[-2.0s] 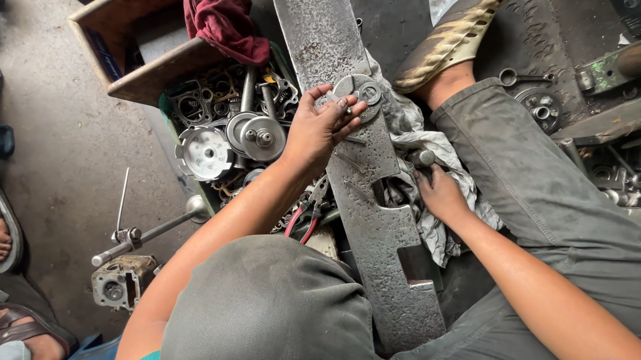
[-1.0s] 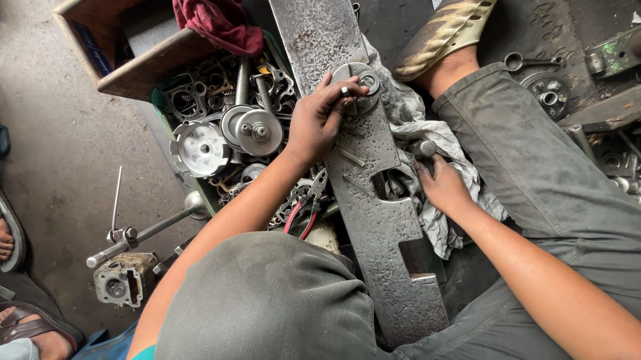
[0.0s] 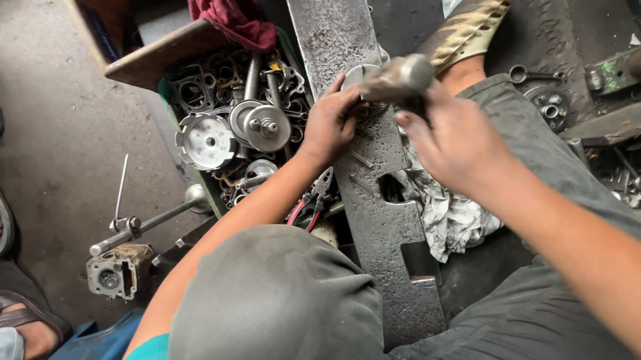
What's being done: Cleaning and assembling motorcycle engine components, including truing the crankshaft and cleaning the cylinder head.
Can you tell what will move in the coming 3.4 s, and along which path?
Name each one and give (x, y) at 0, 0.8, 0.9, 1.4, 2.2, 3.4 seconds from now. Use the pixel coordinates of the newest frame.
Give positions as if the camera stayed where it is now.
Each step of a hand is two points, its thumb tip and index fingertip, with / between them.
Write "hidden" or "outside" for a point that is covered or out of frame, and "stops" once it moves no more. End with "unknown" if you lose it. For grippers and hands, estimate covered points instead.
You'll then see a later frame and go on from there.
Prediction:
metal hammer: (401, 79) (431, 129) (425, 147) hidden hidden hidden
short steel rod: (361, 131) (361, 131) (361, 131) (361, 131) (348, 151) hidden
short steel rod: (361, 159) (361, 159) (361, 159) (372, 170) (350, 157) hidden
short steel rod: (364, 187) (364, 187) (364, 187) (380, 178) (351, 163) hidden
left hand: (351, 110)/(368, 95) (345, 110)/(358, 96) (344, 148)/(359, 136) (353, 176)/(360, 163) (337, 155)/(333, 136) outside
right hand: (406, 113)/(410, 93) (432, 153)/(446, 135) (427, 168)/(437, 150) (397, 171)/(399, 157) (360, 170)/(364, 146) outside

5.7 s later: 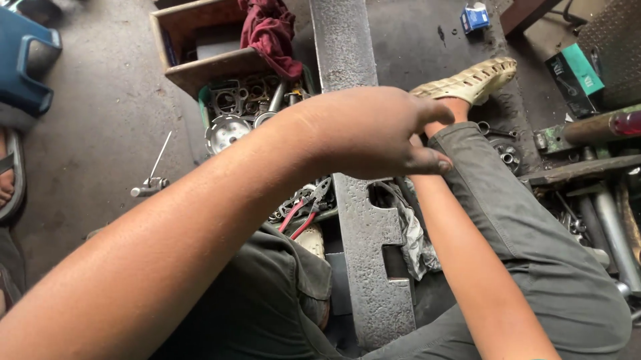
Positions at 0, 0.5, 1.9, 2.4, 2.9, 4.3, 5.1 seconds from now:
crankshaft half with connecting rod: hidden hidden hidden hidden hidden (457, 219) (418, 130)
left hand: (454, 165)/(446, 108) (436, 180)/(434, 134) unknown
right hand: (398, 125)/(403, 117) (409, 182)/(419, 171) (223, 290)/(204, 286) unknown

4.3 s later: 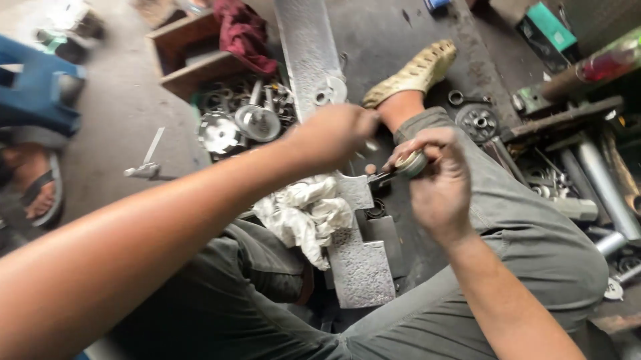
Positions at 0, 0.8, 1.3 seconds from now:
crankshaft half with connecting rod: (409, 163) (374, 91) (367, 59)
left hand: (370, 110)/(363, 131) (379, 80)/(385, 88) (367, 74)/(385, 48)
right hand: (400, 156)/(411, 143) (385, 145)/(378, 140) (334, 178)/(323, 166)

